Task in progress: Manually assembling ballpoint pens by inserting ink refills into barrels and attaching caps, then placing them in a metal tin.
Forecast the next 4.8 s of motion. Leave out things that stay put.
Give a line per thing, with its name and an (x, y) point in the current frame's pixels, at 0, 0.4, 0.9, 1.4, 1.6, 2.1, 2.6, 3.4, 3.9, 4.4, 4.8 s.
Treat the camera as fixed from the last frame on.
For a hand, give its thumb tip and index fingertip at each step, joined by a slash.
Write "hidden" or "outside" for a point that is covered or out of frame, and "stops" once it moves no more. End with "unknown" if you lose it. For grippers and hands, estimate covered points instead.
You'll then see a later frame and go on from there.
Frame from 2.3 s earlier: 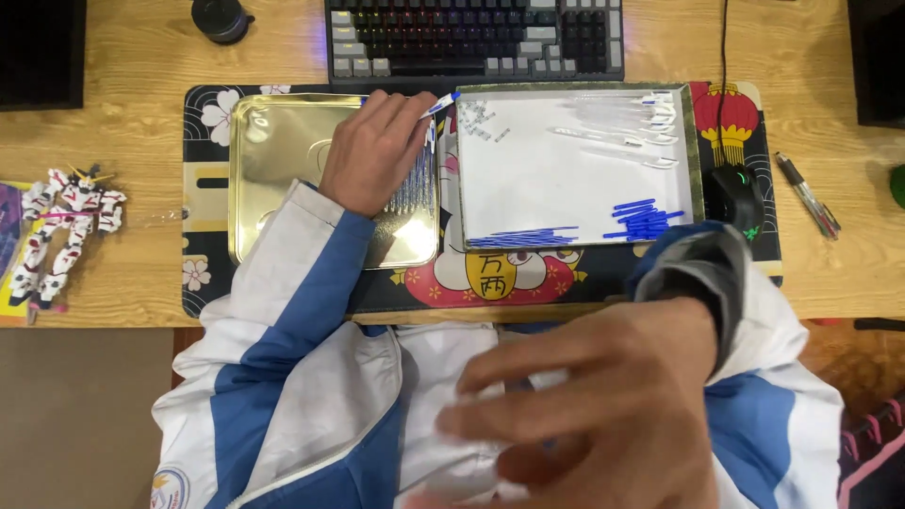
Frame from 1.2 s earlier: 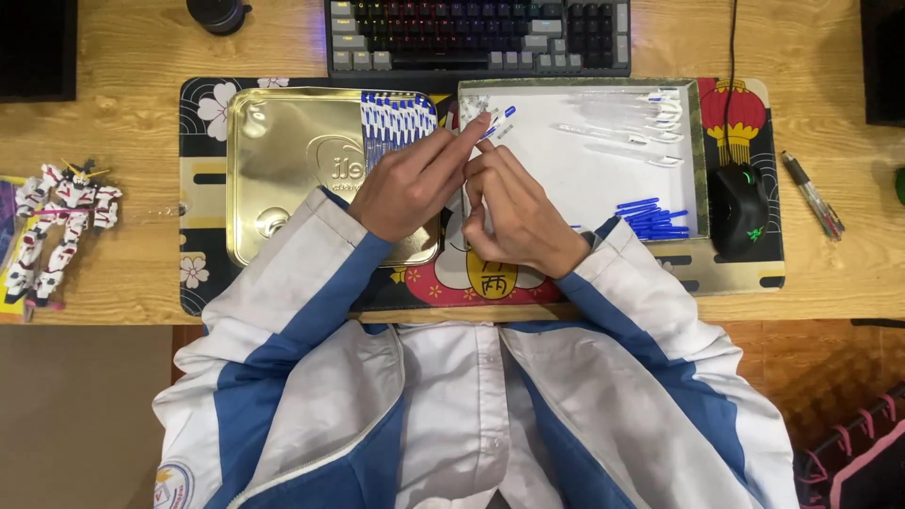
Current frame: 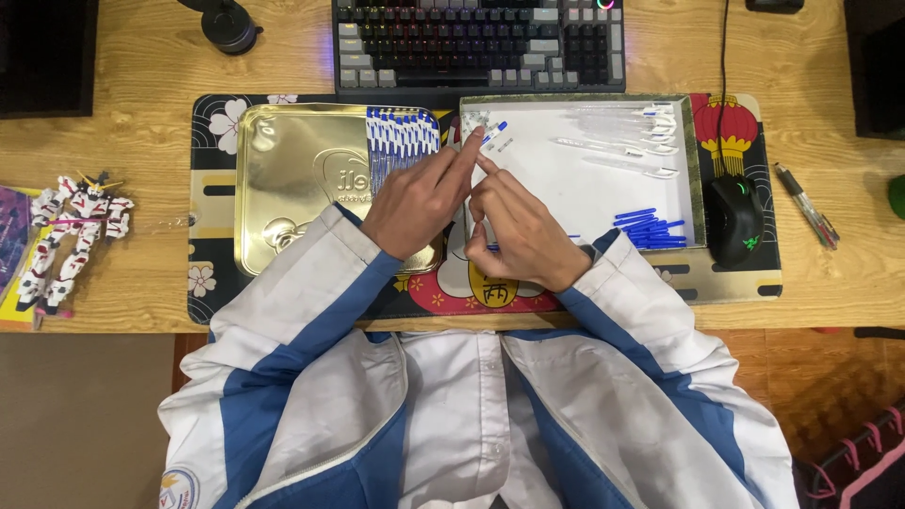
clear pen barrel with white clip: (479, 146) (485, 150) (471, 140) (474, 143) (475, 142) (479, 145) (502, 183) (508, 201) (507, 197) (502, 199) (500, 192)
blue pen plunger cap: (501, 127) (505, 134) (494, 117) (495, 122) (496, 120) (499, 125) (524, 184) (636, 192) (647, 198) hidden hidden
left hand: (466, 166)/(483, 133) (464, 175)/(486, 144) (464, 163)/(476, 128) (466, 166)/(482, 130) (465, 166)/(481, 132) (465, 175)/(483, 139) (471, 192)/(515, 171) (474, 212)/(511, 183) (461, 218)/(509, 181) (469, 209)/(507, 187) (467, 205)/(504, 183)
right hand: (473, 228)/(475, 223) (477, 210)/(476, 209) (480, 215)/(479, 215) (471, 224)/(474, 222) (471, 225)/(474, 224) (485, 219)/(478, 216) (528, 169)/(537, 211) (644, 202)/(633, 188) (663, 195)/(653, 190) (547, 125)/(561, 80) (540, 134)/(557, 84)

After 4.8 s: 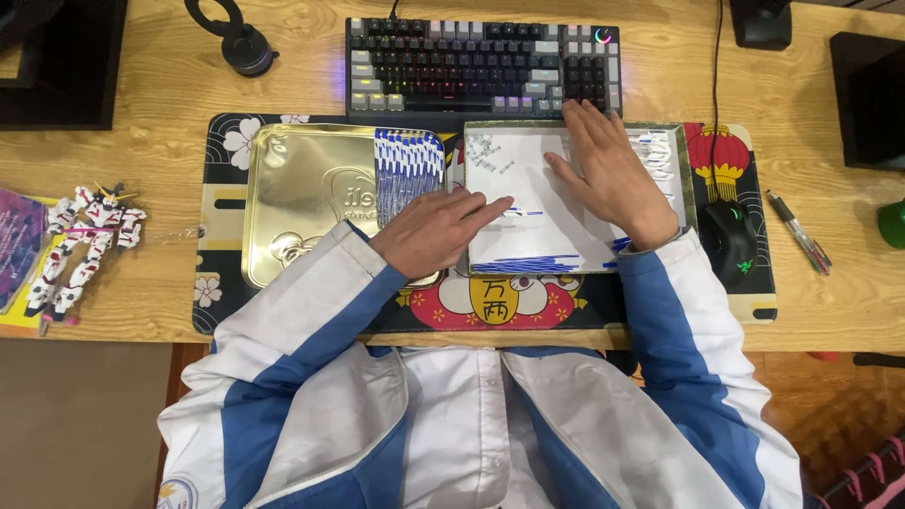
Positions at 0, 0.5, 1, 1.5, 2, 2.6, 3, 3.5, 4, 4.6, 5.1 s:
clear pen barrel with white clip: (505, 212) (504, 203) (493, 184) (469, 155) (466, 148) (463, 145) (464, 145) (465, 141) (467, 130) (478, 139) (487, 146)
blue ink refill: (534, 212) (531, 199) (519, 183) (536, 164) (533, 164) (531, 162) (532, 162) (533, 140) (521, 222) hidden hidden
left hand: (473, 224)/(509, 203) (471, 217)/(507, 198) (460, 195)/(493, 179) (453, 177)/(483, 158) (456, 166)/(482, 149) (452, 161)/(475, 148) (453, 161)/(473, 148) (453, 157)/(468, 145) (442, 150)/(459, 120) (458, 160)/(475, 140) (466, 165)/(486, 145)
right hand: (544, 158)/(560, 112) (549, 155)/(559, 112) (537, 189)/(523, 177) (570, 176)/(557, 163) (561, 180)/(552, 167) (558, 181)/(551, 165) (561, 180)/(552, 164) (567, 161)/(555, 144) (548, 219)/(535, 206) (518, 265)/(492, 244) (523, 267)/(498, 250)

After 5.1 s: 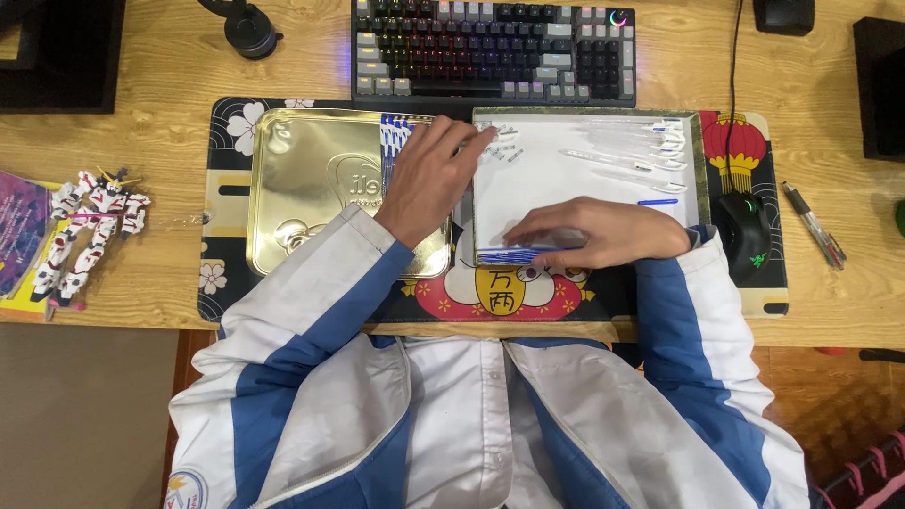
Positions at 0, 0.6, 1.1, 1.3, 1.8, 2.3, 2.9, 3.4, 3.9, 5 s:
clear pen barrel with white clip: (495, 136) (524, 172) (625, 119) (634, 124) (635, 123) hidden hidden hidden hidden hidden
left hand: (473, 155)/(494, 135) (508, 186)/(520, 179) (494, 174)/(517, 146) (493, 173)/(514, 146) (490, 172)/(507, 147) (376, 105)/(379, 119) (374, 140)/(354, 149) (383, 140)/(363, 145) (382, 140)/(365, 143) (361, 135)/(354, 139)
right hand: (531, 261)/(505, 243) (529, 189)/(521, 172) (641, 133)/(643, 116) (654, 132)/(655, 118) (665, 129)/(664, 113) (680, 107)/(675, 105) (677, 108)/(671, 110) (673, 112)/(666, 111) (670, 115)/(663, 114) (664, 117)/(657, 116)

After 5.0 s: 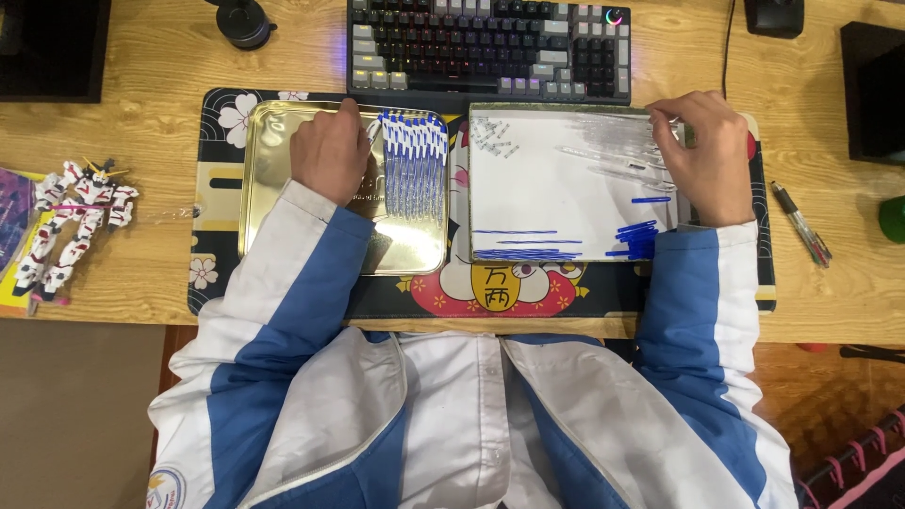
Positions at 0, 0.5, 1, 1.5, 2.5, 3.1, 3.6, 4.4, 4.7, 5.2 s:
clear pen barrel with white clip: hidden (364, 134) (443, 141) (491, 172) (490, 168) (508, 189) (483, 198) stops
blue pen plunger cap: hidden hidden (473, 122) (519, 147) (510, 141) (555, 162) (594, 180) (635, 217) (633, 219) (631, 226)
left hand: (354, 128)/(348, 132) (360, 137)/(343, 125) (452, 146)/(458, 124) (481, 187)/(511, 144) (472, 198)/(506, 144) (496, 202)/(531, 174) (470, 217)/(529, 185) (484, 220)/(518, 198) stops
right hand: (657, 114)/(651, 112) (659, 112)/(652, 111) (560, 177)/(552, 173) (478, 231)/(469, 227) (482, 240)/(485, 240) (534, 174)/(522, 194) (611, 190)/(599, 175) (633, 206)/(630, 200) (636, 208)/(631, 207) (625, 218)/(616, 214)

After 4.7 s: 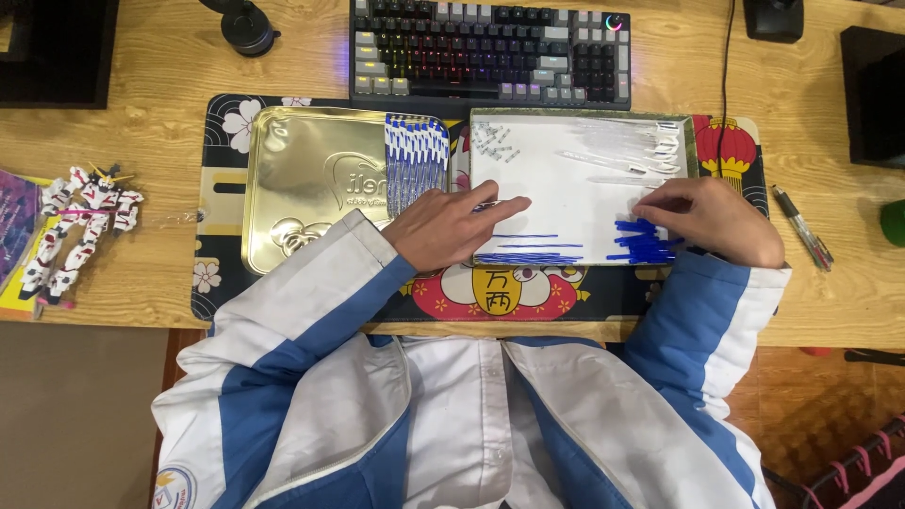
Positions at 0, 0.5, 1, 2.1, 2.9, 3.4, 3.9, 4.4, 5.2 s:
clear pen barrel with white clip: (486, 206) (485, 206) (486, 205) (489, 186) (470, 152) (466, 145) (464, 140) (463, 136) (509, 209)
blue ink refill: hidden hidden hidden (520, 202) (518, 186) (530, 193) (533, 192) (530, 212) (537, 217)
left hand: (487, 225)/(522, 200) (486, 221)/(521, 199) (486, 224)/(521, 199) (484, 193)/(499, 188) (468, 161)/(484, 150) (462, 157)/(477, 143) (459, 158)/(476, 140) (456, 157)/(476, 140) (504, 213)/(515, 202)
right hand: (639, 212)/(634, 211) (628, 222)/(619, 218) (632, 212)/(627, 209) (534, 211)/(528, 202) (536, 205)/(533, 196) (541, 223)/(529, 183) (551, 223)/(539, 199) (560, 229)/(550, 214) (539, 233)/(553, 220)

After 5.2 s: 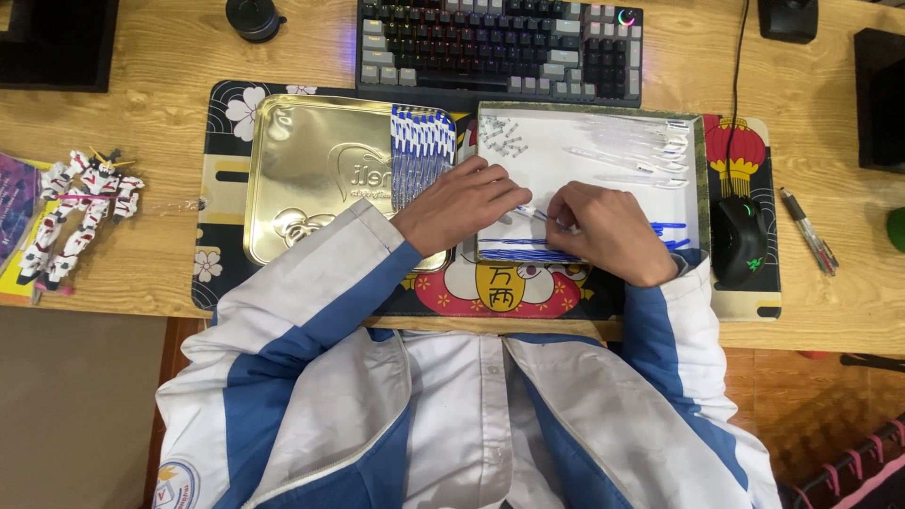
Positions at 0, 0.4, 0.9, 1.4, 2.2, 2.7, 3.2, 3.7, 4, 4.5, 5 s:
clear pen barrel with white clip: (515, 206) (506, 190) (506, 179) (505, 180) (503, 187) (521, 184) (612, 109) (638, 123) (641, 126) (642, 127) (635, 130)
blue ink refill: (543, 215) (554, 210) (526, 243) (527, 244) (527, 244) hidden hidden hidden hidden hidden hidden
left hand: (510, 210)/(521, 200) (502, 199)/(511, 192) (501, 186)/(508, 180) (500, 188)/(510, 172) (498, 191)/(506, 177) (508, 198)/(538, 163) (479, 163)/(500, 141) (475, 168)/(493, 152) (471, 160)/(481, 140) (446, 137)/(459, 117) (400, 122)/(400, 106)
right hand: (544, 232)/(558, 219) (562, 225)/(569, 211) (537, 252)/(534, 241) (617, 206)/(604, 186) (658, 216)/(659, 207) (517, 196)/(515, 191) (649, 115)/(649, 104) (659, 126)/(659, 117) (656, 130)/(657, 116) (656, 134)/(659, 118) (665, 121)/(670, 116)

